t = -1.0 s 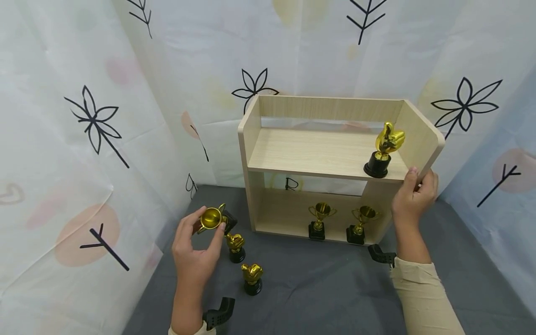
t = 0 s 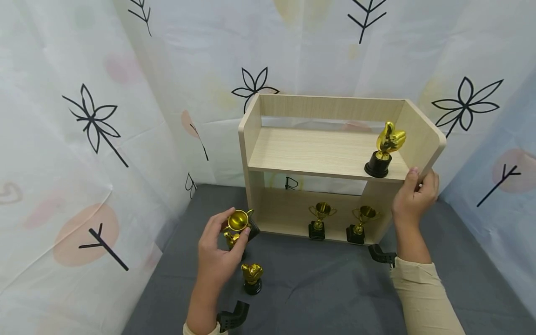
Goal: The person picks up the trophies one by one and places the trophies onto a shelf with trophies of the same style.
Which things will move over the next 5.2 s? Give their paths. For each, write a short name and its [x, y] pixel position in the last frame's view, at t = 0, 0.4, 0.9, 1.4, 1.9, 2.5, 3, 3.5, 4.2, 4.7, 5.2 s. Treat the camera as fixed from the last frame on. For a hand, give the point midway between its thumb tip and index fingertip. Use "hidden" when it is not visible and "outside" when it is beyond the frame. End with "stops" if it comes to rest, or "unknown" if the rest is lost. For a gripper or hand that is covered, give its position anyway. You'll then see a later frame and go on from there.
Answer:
gold cup trophy with black square base: [241, 223] [250, 225] [260, 229] [265, 231] [270, 233] [274, 231] [278, 229] [282, 227] [281, 222] [280, 219] [279, 215]
left hand: [240, 222] [251, 226] [260, 227] [266, 228] [271, 230] [275, 228] [280, 226] [283, 223] [282, 218] [281, 213] [281, 209]

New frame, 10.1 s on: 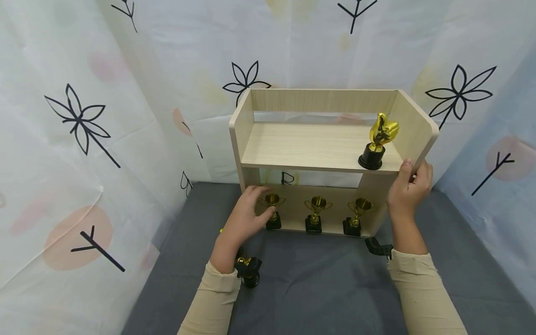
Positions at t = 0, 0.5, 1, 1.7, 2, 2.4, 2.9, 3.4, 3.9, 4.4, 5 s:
left hand: [272, 199] [266, 203] [263, 212] [259, 222] [256, 225] [252, 230] [250, 235] [251, 242] [254, 248] [256, 253] [257, 256]

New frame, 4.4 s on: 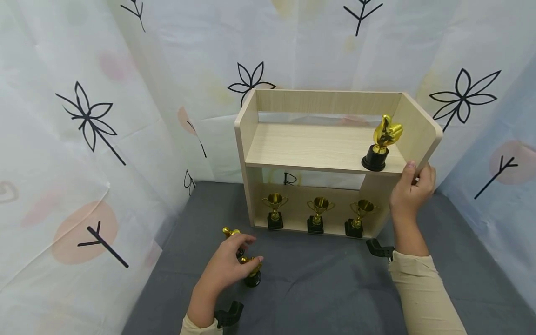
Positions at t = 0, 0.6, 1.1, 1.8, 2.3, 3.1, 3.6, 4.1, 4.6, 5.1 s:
gold thumbs-up trophy with black round base: [252, 270] [252, 270] [252, 270] [252, 267] [253, 265] [253, 264] [254, 263] [255, 261] [257, 258] [259, 254]
left hand: [259, 252] [260, 255] [260, 260] [259, 266] [260, 263] [256, 264] [256, 264] [255, 263] [257, 258] [261, 254]

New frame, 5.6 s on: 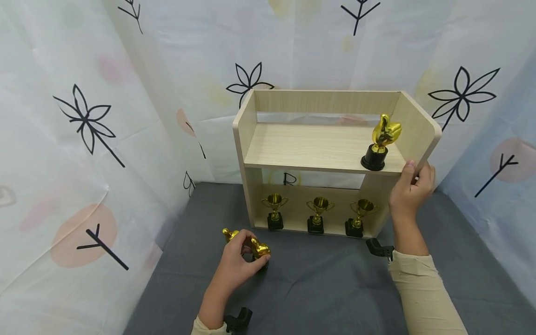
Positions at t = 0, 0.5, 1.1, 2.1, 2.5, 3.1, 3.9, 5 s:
gold thumbs-up trophy with black round base: [260, 252] [261, 249] [263, 247] [266, 244] [268, 242] [270, 238] [273, 233] [278, 225]
left hand: [262, 251] [263, 248] [265, 245] [267, 240] [269, 239] [270, 235] [273, 230] [279, 222]

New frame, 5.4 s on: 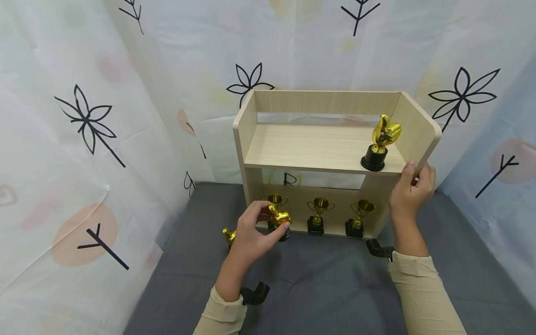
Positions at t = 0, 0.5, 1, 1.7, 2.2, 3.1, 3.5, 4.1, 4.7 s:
gold thumbs-up trophy with black round base: [281, 221] [284, 216] [288, 211] [292, 204] [295, 199] [301, 191] [304, 186] [310, 180] [316, 170]
left hand: [281, 218] [284, 213] [287, 208] [292, 202] [295, 197] [301, 188] [305, 184] [311, 178] [316, 167]

